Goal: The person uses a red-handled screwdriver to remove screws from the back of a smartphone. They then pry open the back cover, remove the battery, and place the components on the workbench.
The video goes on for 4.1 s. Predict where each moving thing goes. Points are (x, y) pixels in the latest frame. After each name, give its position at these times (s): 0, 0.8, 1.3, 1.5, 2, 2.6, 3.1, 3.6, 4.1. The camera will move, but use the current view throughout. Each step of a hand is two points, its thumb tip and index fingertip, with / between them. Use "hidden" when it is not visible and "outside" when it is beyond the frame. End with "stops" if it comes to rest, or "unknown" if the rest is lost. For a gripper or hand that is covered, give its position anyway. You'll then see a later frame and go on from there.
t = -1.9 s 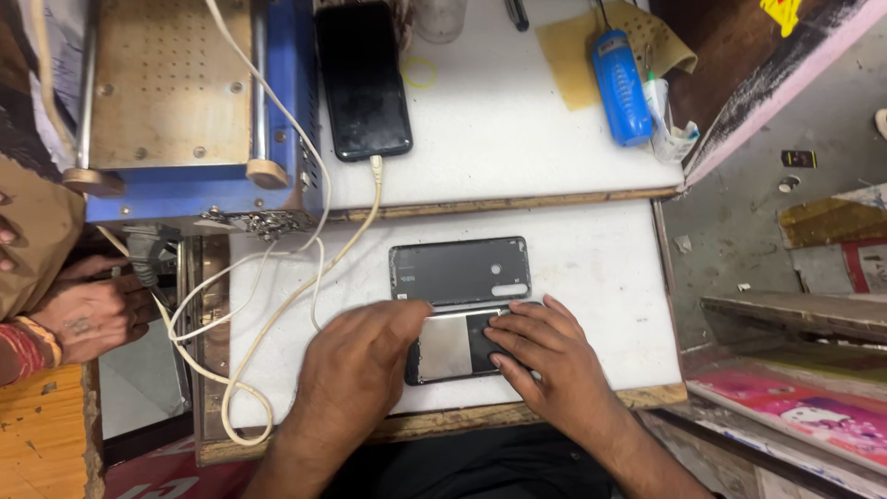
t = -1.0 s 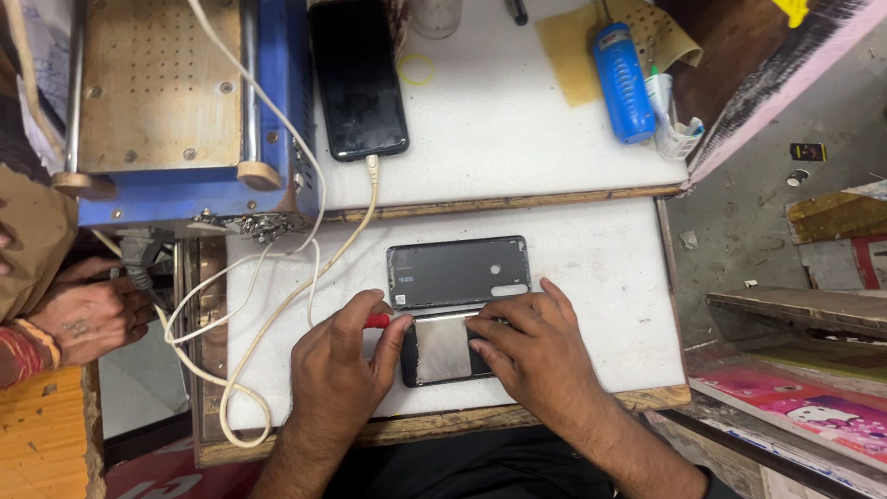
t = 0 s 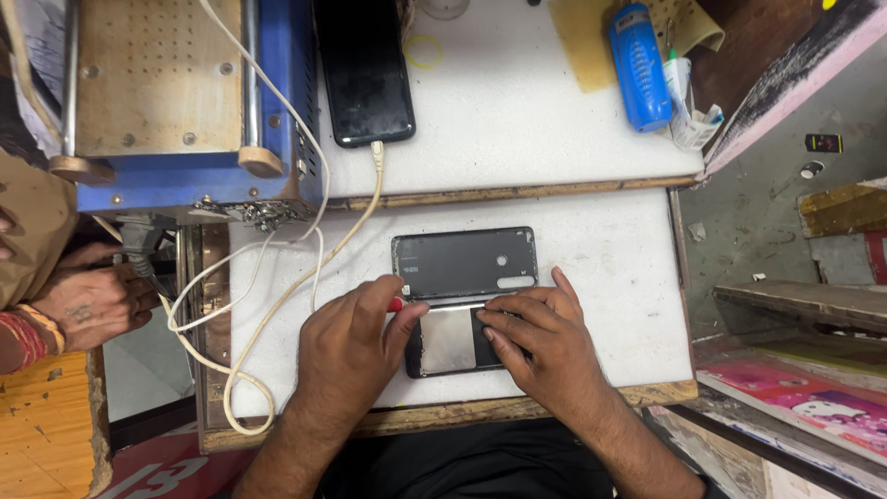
red-handled screwdriver: (396, 304) (385, 312) (373, 306) (375, 314) (374, 322) (347, 333) (359, 336) (348, 332) (380, 337)
left hand: (426, 310)/(394, 280) (421, 313)/(371, 299) (404, 308)/(356, 287) (405, 315)/(355, 300) (403, 327)/(354, 309) (370, 322)/(317, 300) (401, 327)/(336, 306) (369, 329)/(323, 302) (405, 336)/(368, 312)
right hand: (491, 337)/(482, 322) (487, 330)/(482, 303) (447, 313)/(442, 281) (444, 307)/(446, 288) (442, 322)/(440, 304) (464, 308)/(457, 292) (426, 358)/(426, 340) (497, 277)/(501, 265) (608, 253)/(605, 237)

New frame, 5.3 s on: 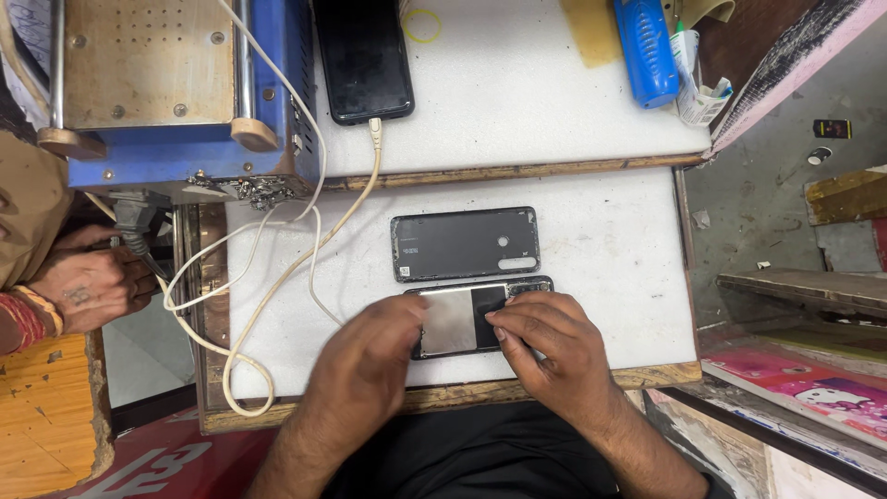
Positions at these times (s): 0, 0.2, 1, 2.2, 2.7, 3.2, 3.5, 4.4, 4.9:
red-handled screwdriver: (410, 319) (416, 318) (404, 308) (393, 319) (360, 327) (379, 337) (394, 338) (417, 329) (413, 332)
left hand: (419, 334)/(415, 319) (427, 322)/(410, 288) (424, 314)/(395, 275) (418, 321)/(389, 291) (386, 329)/(344, 301) (405, 339)/(364, 313) (414, 341)/(390, 320) (429, 340)/(413, 304) (417, 341)/(406, 314)
right hand: (498, 330)/(494, 320) (498, 330)/(494, 320) (496, 334)/(489, 322) (440, 335)/(440, 309) (430, 336)/(426, 317) (441, 318)/(428, 293) (454, 330)/(453, 313) (459, 382)/(450, 347) (457, 377)/(449, 346)

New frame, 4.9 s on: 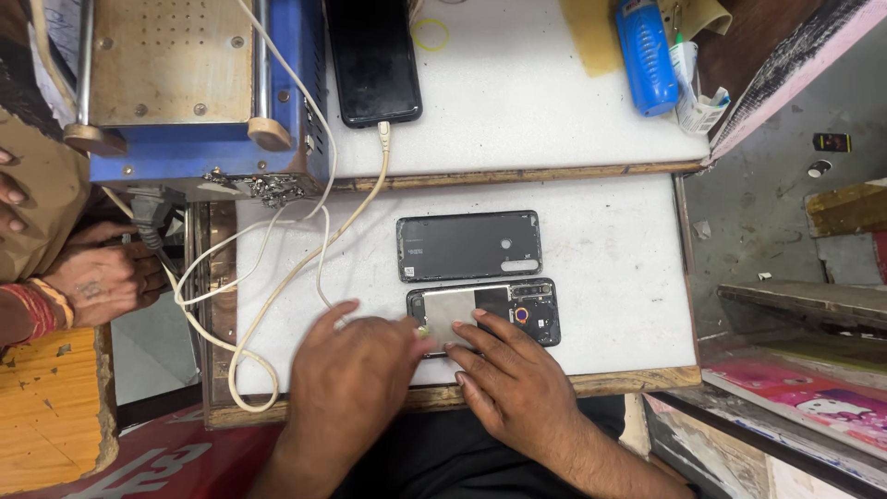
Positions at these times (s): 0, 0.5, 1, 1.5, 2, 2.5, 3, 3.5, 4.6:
red-handled screwdriver: (419, 333) (411, 333) (403, 332) (381, 336) (382, 308) (361, 275) (388, 290) (475, 296) hidden
left hand: (422, 342)/(412, 314) (434, 336)/(411, 305) (418, 341)/(393, 307) (408, 338)/(373, 306) (409, 309)/(370, 281) (388, 279)/(340, 247) (399, 303)/(365, 258) (477, 310)/(480, 272) (527, 295)/(519, 260)
right hand: (461, 380)/(453, 349) (461, 379)/(451, 349) (462, 377)/(450, 347) (515, 332)/(504, 310) (519, 318)/(516, 292) (454, 273)/(450, 252) (539, 283)/(530, 266) (545, 303)/(541, 287) (550, 300)/(545, 281)

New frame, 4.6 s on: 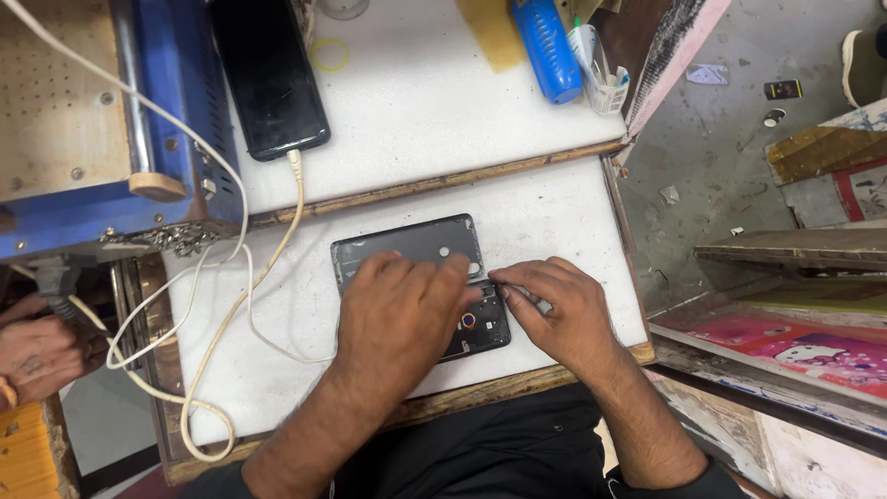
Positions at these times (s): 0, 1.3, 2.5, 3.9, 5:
red-handled screwdriver: hidden (440, 267) hidden hidden (480, 276)
left hand: (475, 294)/(461, 259) (462, 272)/(440, 236) (510, 289)/(539, 263) (510, 277)/(512, 246) (495, 281)/(483, 244)
right hand: (506, 293)/(497, 274) (509, 283)/(501, 265) (524, 280)/(529, 223) (523, 284)/(516, 269) (521, 282)/(503, 270)

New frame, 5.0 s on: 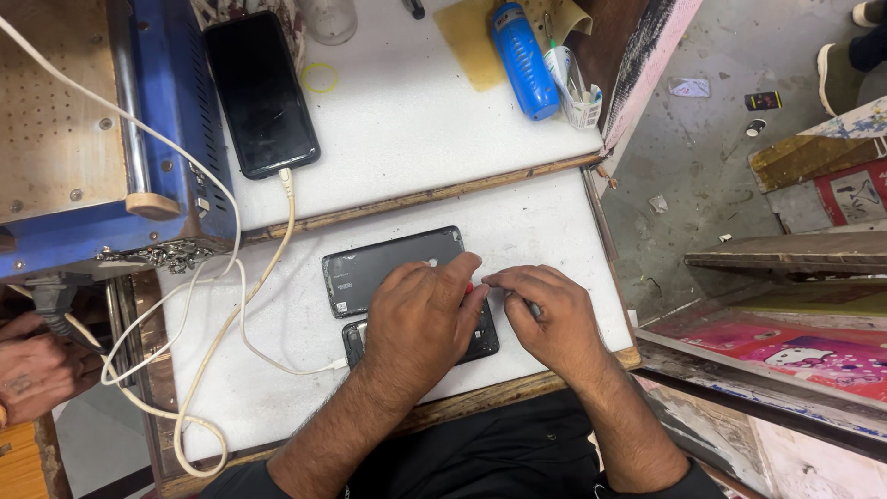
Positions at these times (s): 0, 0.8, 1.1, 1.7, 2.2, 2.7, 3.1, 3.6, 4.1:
red-handled screwdriver: (470, 287) (464, 284) (448, 294) (494, 320) hidden hidden hidden hidden (462, 301)
left hand: (485, 292)/(472, 256) (490, 286)/(467, 258) (478, 297)/(445, 264) (493, 327)/(518, 311) (495, 324)/(518, 292) (495, 310)/(507, 282) (475, 317)/(505, 299) (480, 320)/(507, 300) (480, 307)/(462, 275)
right hand: (512, 292)/(494, 281) (496, 306)/(491, 283) (487, 304)/(490, 293) (504, 285)/(499, 274) (439, 253)/(413, 238) (514, 321)/(507, 306) (497, 331)/(501, 316) (496, 329)/(501, 311) (497, 323)/(493, 304)

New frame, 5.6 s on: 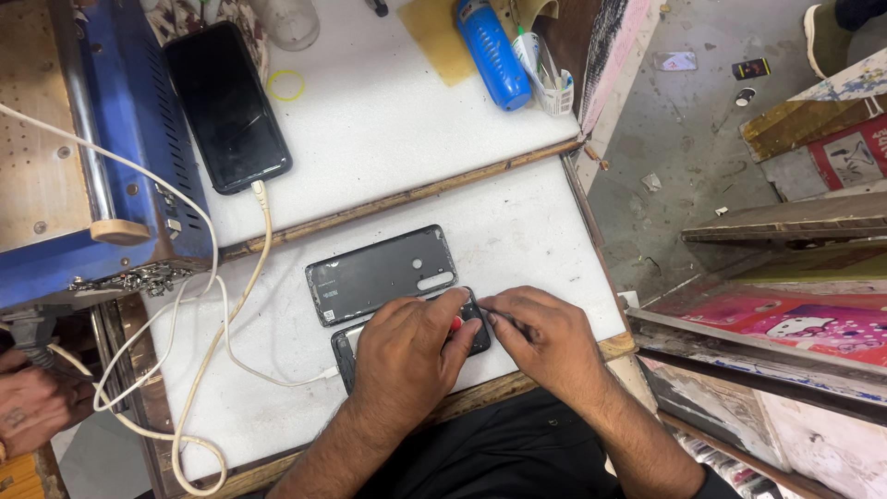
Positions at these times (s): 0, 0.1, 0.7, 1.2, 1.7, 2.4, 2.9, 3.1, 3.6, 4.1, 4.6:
red-handled screwdriver: (456, 323) (467, 325) hidden hidden hidden (451, 335) (481, 350) (493, 356) (484, 350) (475, 344) (465, 337)
left hand: (479, 328)/(462, 288) (481, 332)/(471, 295) (486, 331)/(489, 304) (479, 323)/(499, 293) (491, 338)/(506, 313) (478, 344)/(451, 307) (504, 354)/(497, 324) (498, 369)/(515, 348) (488, 363)/(511, 341) (472, 354)/(503, 329) (485, 340)/(467, 306)
right hand: (492, 320)/(487, 304) (494, 320)/(489, 306) (500, 321)/(494, 307) (500, 325)/(492, 306) (504, 327)/(500, 312) (495, 323)/(497, 314) (507, 313)/(502, 300) (511, 316)/(511, 305) (507, 346)/(507, 332) (508, 344)/(504, 331) (501, 341)/(496, 326)

